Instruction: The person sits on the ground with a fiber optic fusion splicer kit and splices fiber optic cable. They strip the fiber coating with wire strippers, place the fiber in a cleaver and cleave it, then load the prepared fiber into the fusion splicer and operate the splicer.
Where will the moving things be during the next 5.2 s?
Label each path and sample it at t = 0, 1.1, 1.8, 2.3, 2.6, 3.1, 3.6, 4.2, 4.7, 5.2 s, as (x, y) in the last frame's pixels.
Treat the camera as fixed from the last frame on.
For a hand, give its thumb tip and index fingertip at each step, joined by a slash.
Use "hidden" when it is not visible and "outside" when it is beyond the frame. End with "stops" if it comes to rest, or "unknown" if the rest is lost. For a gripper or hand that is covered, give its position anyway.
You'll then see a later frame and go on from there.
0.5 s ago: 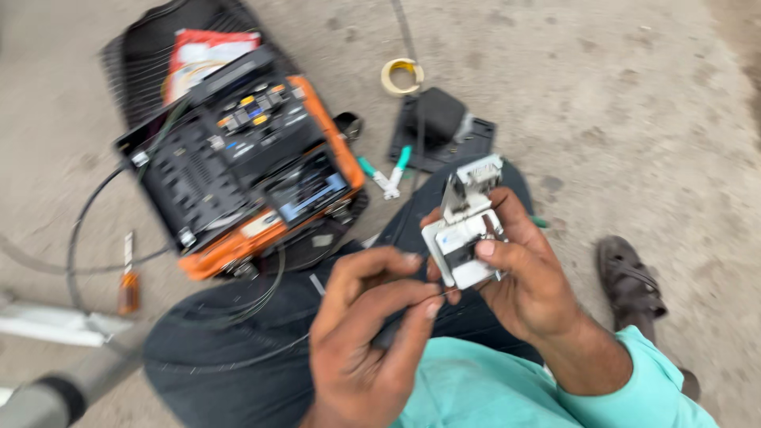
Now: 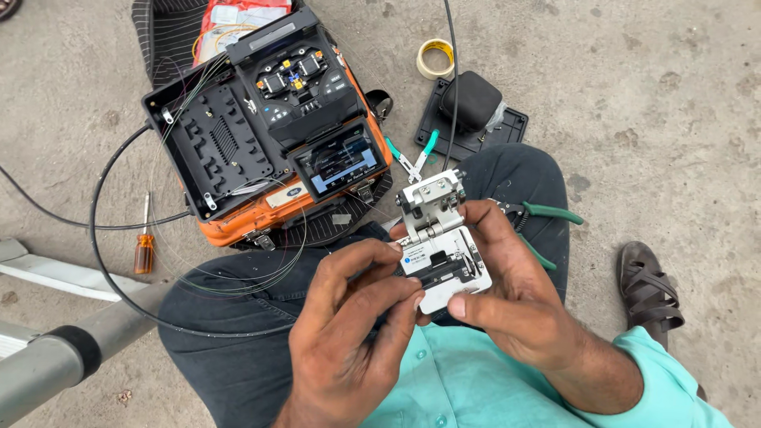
silver fiber cleaver: (440, 252) (444, 250) (425, 243) (434, 253) (439, 254) (431, 260) (442, 260) (452, 242) (488, 217) (755, 196)
thin optical fiber strand: (419, 287) (399, 299) (374, 276) hidden hidden hidden hidden (409, 293) (366, 284) (286, 201)
left hand: (415, 295)/(409, 281) (417, 293)/(394, 272) (392, 272)/(388, 232) (441, 330)/(421, 255) (452, 334)/(433, 265) (447, 301)/(421, 257) (450, 300)/(421, 223) (421, 307)/(401, 258) (331, 291)/(326, 285) (258, 210)/(249, 205)
right hand: (458, 299)/(445, 212) (453, 277)/(447, 217) (440, 302)/(431, 214) (453, 313)/(434, 216) (464, 316)/(436, 213) (461, 345)/(436, 194) (418, 316)/(434, 202) (464, 290)/(430, 217) (469, 289)/(470, 200) (618, 286)/(637, 216)

